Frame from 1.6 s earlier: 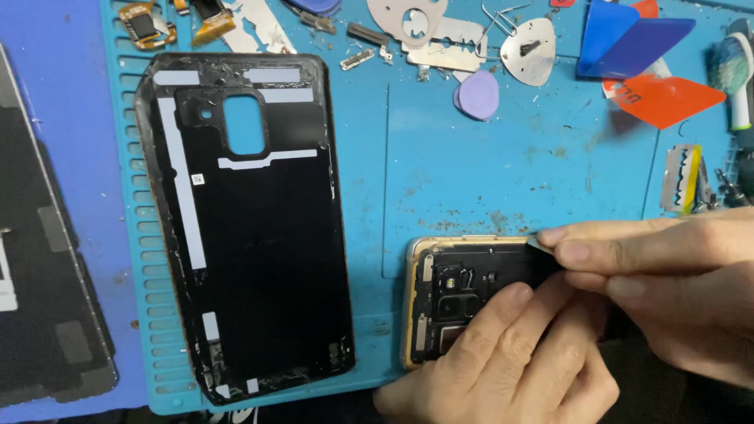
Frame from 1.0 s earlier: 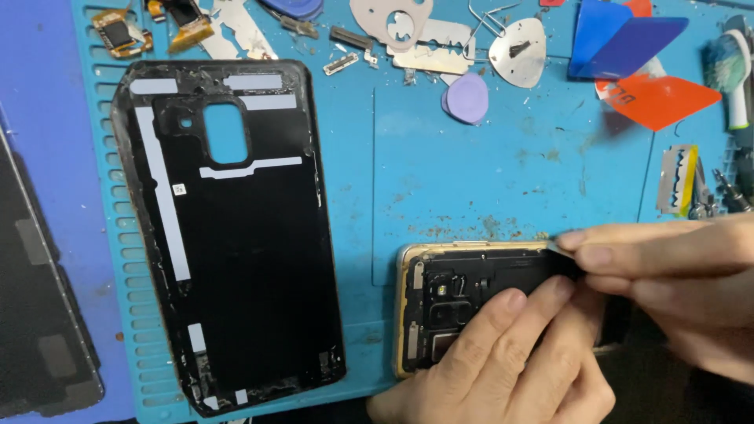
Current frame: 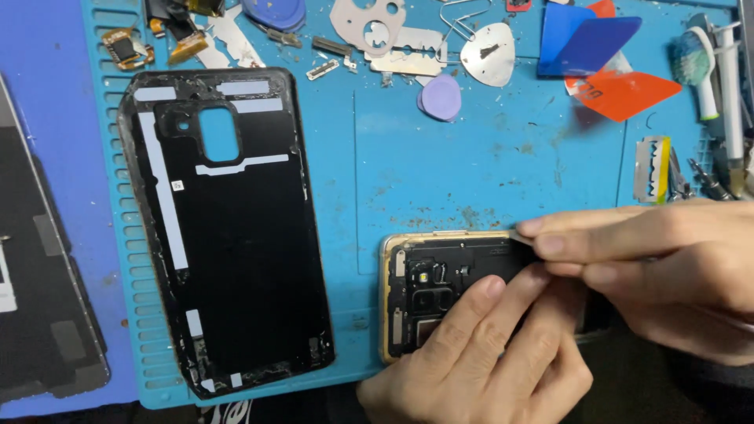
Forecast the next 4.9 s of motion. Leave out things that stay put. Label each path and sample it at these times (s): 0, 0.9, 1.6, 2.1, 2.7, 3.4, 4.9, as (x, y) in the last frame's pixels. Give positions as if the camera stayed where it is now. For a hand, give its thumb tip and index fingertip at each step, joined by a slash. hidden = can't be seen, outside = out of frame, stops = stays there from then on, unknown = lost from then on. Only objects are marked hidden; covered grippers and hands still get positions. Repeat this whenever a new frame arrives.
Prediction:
gold-framed smartphone without back cover: (497, 293) (508, 289) (511, 290) (510, 292) (507, 292) (514, 294) outside
metal pry knife with flat blade: (636, 257) outside (700, 239) (687, 257) (663, 254) (700, 230) (729, 219)
left hand: (570, 318)/(551, 321) (578, 305)/(568, 312) (584, 307)/(564, 319) (578, 311)/(560, 321) (575, 316)/(557, 324) (585, 340)/(596, 319) outside
right hand: (607, 269)/(569, 280) (674, 182)/(747, 162) (630, 233)/(652, 231) (630, 258)/(674, 237) (599, 253)/(625, 244) (737, 249)/(690, 222) outside/(704, 211)

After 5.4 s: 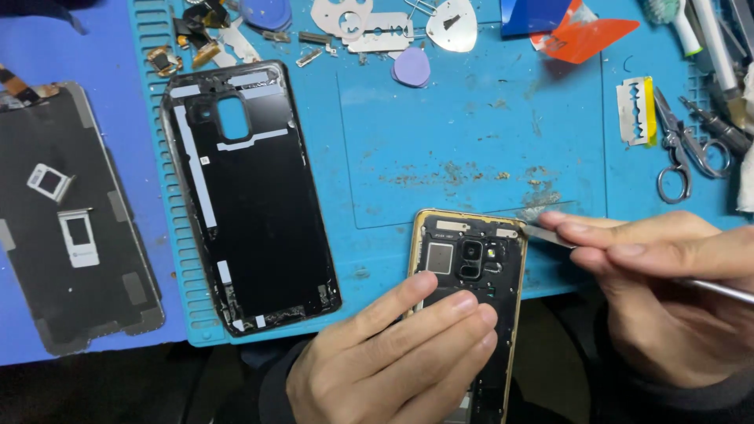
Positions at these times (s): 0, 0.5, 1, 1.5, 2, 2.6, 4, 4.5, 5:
metal pry knife with flat blade: (654, 269) (632, 268) (629, 268) (630, 273) (630, 269) (629, 273) (622, 274) stops
left hand: (481, 347)/(488, 340) (471, 333)/(477, 343) (467, 327)/(472, 341) (468, 332)/(470, 341) (466, 331)/(471, 340) (470, 331)/(473, 341) (464, 335)/(470, 344) (464, 332)/(472, 341) (462, 329)/(466, 342)
right hand: (585, 252)/(621, 257) (580, 253)/(597, 257) (572, 256)/(607, 256) (579, 254)/(610, 255) (574, 261)/(611, 255) (569, 259)/(588, 267) (557, 261)/(613, 257) (564, 261)/(612, 258) (555, 263)/(600, 258)

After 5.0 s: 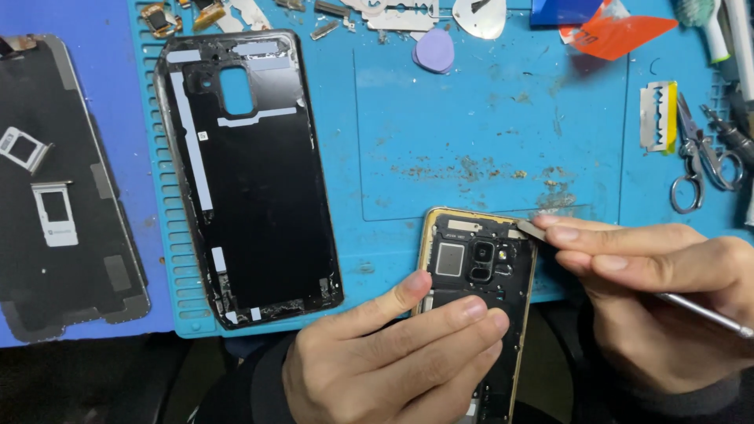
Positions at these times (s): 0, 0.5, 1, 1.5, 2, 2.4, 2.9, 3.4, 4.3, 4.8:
gold-framed smartphone without back cover: (469, 332) (471, 331) (467, 334) (465, 335) (466, 334) (467, 332) (467, 333) (465, 338) (469, 348) (473, 346)
metal pry knife with flat blade: (646, 286) (644, 291) (634, 294) (633, 294) (633, 292) (642, 287) (627, 297) (625, 299) outside (753, 228)
left hand: (478, 337)/(483, 350) (481, 342)/(485, 351) (477, 344)/(483, 351) (481, 341)/(483, 355) (478, 344)/(485, 352) (477, 343)/(483, 351) (478, 347)/(486, 351) (479, 350)/(484, 357) (482, 361)/(492, 362) (489, 358)/(494, 361)
right hand: (574, 271)/(625, 268) (573, 273)/(624, 270) (560, 269)/(573, 287) (559, 272)/(596, 292) (564, 270)/(585, 296) (574, 271)/(596, 277) (554, 274)/(575, 278) (541, 258)/(574, 279) (675, 209)/(659, 215) (692, 206)/(738, 198)

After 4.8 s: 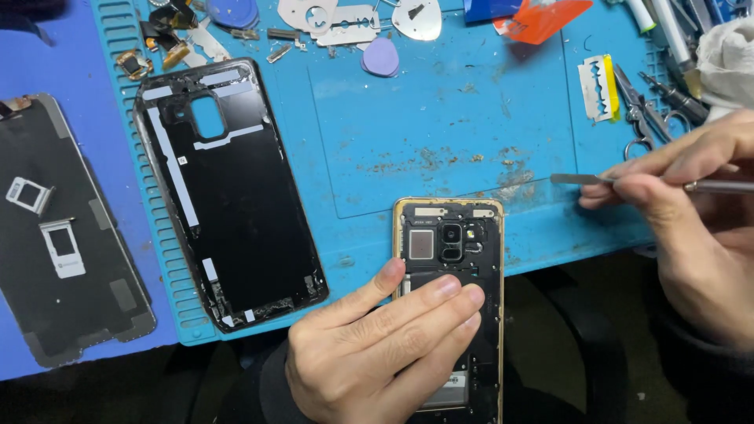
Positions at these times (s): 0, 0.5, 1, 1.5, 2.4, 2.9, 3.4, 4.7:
metal pry knife with flat blade: (686, 186) (678, 214) (622, 242) (607, 234) (580, 237) (587, 239) (586, 233) (593, 235)
left hand: (463, 327)/(467, 329) (461, 326)/(465, 331) (453, 324)/(464, 321) (454, 316)/(459, 321) (451, 313)/(456, 318) (450, 314)/(456, 323) stops
right hand: (633, 174)/(669, 162) (607, 203)/(658, 193) (564, 234)/(580, 233) (557, 223)/(605, 212) (524, 232)/(567, 225) (528, 235)/(580, 226) (526, 229)/(564, 221) (548, 235)/(582, 215)

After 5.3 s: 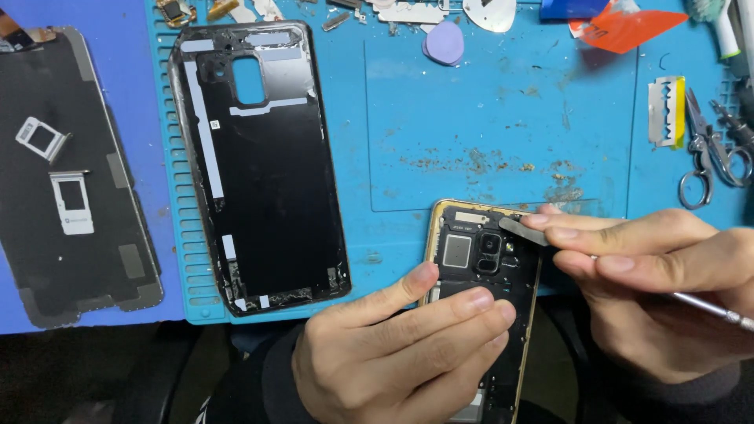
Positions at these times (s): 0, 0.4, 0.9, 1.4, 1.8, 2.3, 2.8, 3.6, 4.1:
metal pry knife with flat blade: (630, 276) (639, 278) (642, 275) (639, 266) (634, 273) (630, 275) (612, 280) (599, 283) (596, 298)
left hand: (485, 332)/(495, 339) (484, 335)/(498, 340) (485, 335)/(492, 342) (483, 334)/(490, 341) (480, 338)/(489, 341) (482, 337)/(489, 344) (484, 337)/(489, 342) (476, 343)/(492, 337) (477, 346)/(489, 344)
right hand: (566, 265)/(609, 275) (573, 265)/(621, 265) (586, 265)/(633, 258) (580, 252)/(624, 249) (570, 252)/(609, 259) (568, 261)/(625, 255) (536, 264)/(575, 267) (520, 263)/(571, 256) (517, 288)/(536, 265)

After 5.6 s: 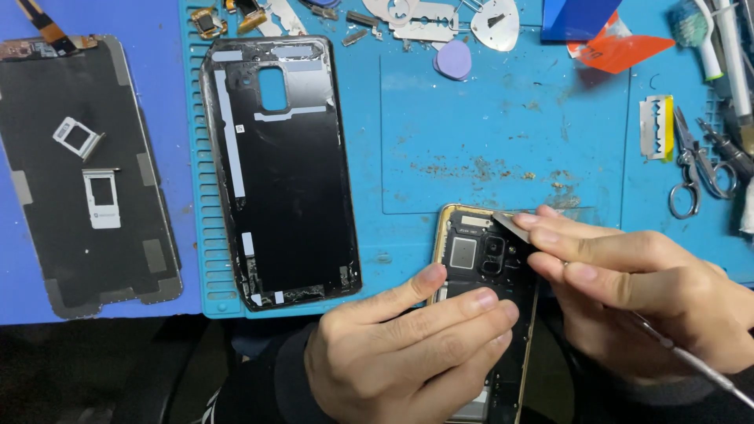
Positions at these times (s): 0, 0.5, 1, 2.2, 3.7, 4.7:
gold-framed smartphone without back cover: (477, 320) (471, 323) (462, 333) (454, 330) (469, 325) (467, 325)
metal pry knife with flat blade: (621, 306) (608, 298) (602, 291) (589, 261) (618, 266) (614, 270)
left hand: (488, 337)/(501, 339) (484, 342)/(496, 336) (475, 350)/(478, 350) (467, 347)/(466, 348) (481, 344)/(490, 343) (478, 346)/(485, 345)
right hand: (550, 286)/(558, 276) (525, 272)/(562, 264) (530, 264)/(577, 265) (523, 227)/(536, 249) (549, 257)/(618, 246) (542, 262)/(583, 254)

